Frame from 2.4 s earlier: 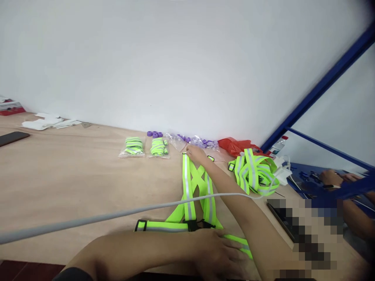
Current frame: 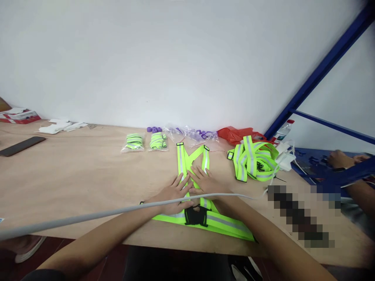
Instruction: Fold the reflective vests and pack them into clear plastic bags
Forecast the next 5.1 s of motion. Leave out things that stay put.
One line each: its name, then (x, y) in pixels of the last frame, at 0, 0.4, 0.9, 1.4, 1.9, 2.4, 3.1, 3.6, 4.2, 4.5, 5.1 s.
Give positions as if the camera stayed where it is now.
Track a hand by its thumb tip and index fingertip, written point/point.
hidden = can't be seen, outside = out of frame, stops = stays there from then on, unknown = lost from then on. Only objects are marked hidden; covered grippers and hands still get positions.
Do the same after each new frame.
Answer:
left hand: (195, 204)/(194, 182) (195, 202)/(193, 183) (144, 226)/(152, 211) (142, 220)/(149, 209) (139, 220)/(147, 210) (139, 211)/(138, 199) (142, 214)/(146, 205) (141, 217)/(151, 202) (139, 224)/(148, 204) (136, 221)/(146, 205) (138, 213)/(136, 203)
right hand: (188, 191)/(186, 173) (191, 189)/(187, 172) (236, 233)/(227, 217) (252, 234)/(242, 222) (258, 236)/(250, 216) (258, 232)/(255, 211) (245, 238)/(237, 221) (246, 234)/(239, 225) (248, 234)/(240, 218) (249, 233)/(241, 223) (252, 223)/(256, 227)

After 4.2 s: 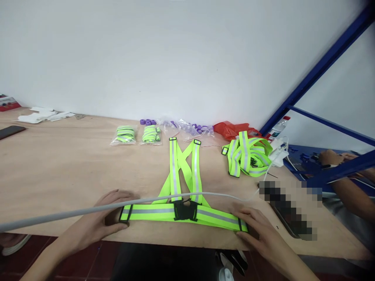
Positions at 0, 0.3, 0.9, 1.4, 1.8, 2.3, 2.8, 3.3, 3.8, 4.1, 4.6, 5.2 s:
left hand: (127, 221)/(137, 200) (123, 217)/(135, 201) (126, 209)/(125, 198) (131, 207)/(126, 192) (134, 248)/(128, 218) (160, 249)/(165, 217) (179, 230)/(176, 204) (162, 221)/(157, 196) (141, 218)/(149, 211) (143, 214)/(146, 194) (146, 214)/(145, 188) (143, 211)/(144, 190)
right hand: (238, 228)/(230, 213) (238, 228)/(231, 217) (242, 219)/(246, 221) (234, 227)/(246, 212) (219, 241)/(228, 219) (208, 237)/(213, 212) (190, 228)/(197, 204) (206, 219)/(217, 199) (220, 218)/(229, 202) (221, 219)/(229, 202) (224, 225)/(229, 203) (227, 221)/(231, 202)

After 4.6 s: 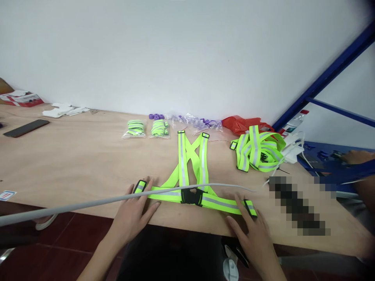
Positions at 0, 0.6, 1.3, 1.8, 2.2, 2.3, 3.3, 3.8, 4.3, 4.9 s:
left hand: (156, 200)/(155, 177) (154, 198)/(155, 179) (152, 200)/(154, 180) (138, 207)/(152, 202) (151, 198)/(153, 183) (153, 196)/(152, 179) (146, 191)/(147, 175) (142, 193)/(140, 174) (145, 188)/(135, 173) (147, 197)/(148, 181)
right hand: (231, 216)/(236, 195) (233, 213)/(239, 195) (233, 210)/(240, 196) (229, 210)/(232, 195) (228, 210)/(233, 196) (228, 210)/(235, 196) (243, 218)/(241, 198) (242, 221)/(238, 202) (243, 223)/(237, 204) (255, 216)/(245, 199)

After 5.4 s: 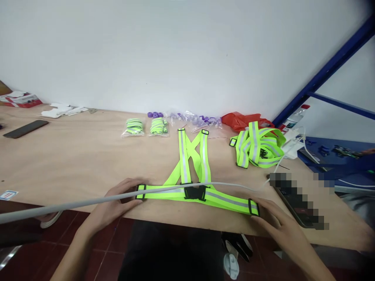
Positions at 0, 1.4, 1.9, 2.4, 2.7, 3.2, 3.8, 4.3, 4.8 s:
right hand: (252, 213)/(249, 198) (255, 215)/(242, 197) (252, 213)/(243, 200) (238, 205)/(241, 193) (237, 203)/(236, 193) (239, 199)/(238, 191) (242, 204)/(242, 194) (243, 205)/(244, 194) (246, 203)/(244, 194)

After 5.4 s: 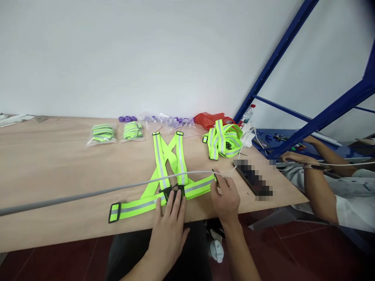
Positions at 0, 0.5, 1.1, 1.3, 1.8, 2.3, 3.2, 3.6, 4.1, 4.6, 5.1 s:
neon yellow reflective strap vest: (172, 183) (175, 180) (173, 177) stops
left hand: (186, 221)/(188, 197) (190, 225)/(193, 203) (169, 197)/(173, 187) (170, 198)/(173, 191) (167, 197)/(169, 193) (166, 198)/(170, 193) (167, 198)/(171, 191) (166, 197)/(170, 195) (165, 198)/(166, 199) (161, 199)/(169, 192) (163, 198)/(166, 197)
right hand: (215, 180)/(211, 168) (169, 189)/(162, 185) (183, 196)/(172, 193) (198, 191)/(189, 180) (200, 189)/(189, 182) (198, 190)/(190, 187) (199, 191)/(187, 187) (190, 194)/(184, 191) (171, 199)/(167, 194) (168, 197)/(166, 194) (172, 193)/(161, 195)

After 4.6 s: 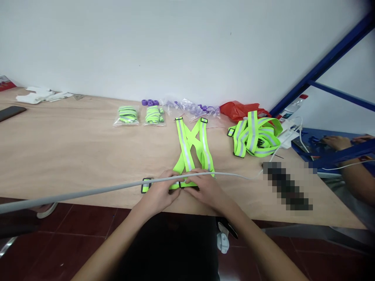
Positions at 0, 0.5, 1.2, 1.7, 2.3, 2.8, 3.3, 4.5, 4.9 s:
left hand: (179, 188)/(187, 182) (180, 187)/(184, 187) (175, 188)/(180, 186) (150, 191)/(151, 176) (149, 192)/(153, 176) (146, 193)/(152, 179) (148, 191)/(154, 176) (161, 177)/(162, 164) (169, 173)/(168, 175)
right hand: (185, 186)/(183, 183) (191, 184)/(179, 183) (189, 197)/(176, 183) (186, 197)/(177, 183) stops

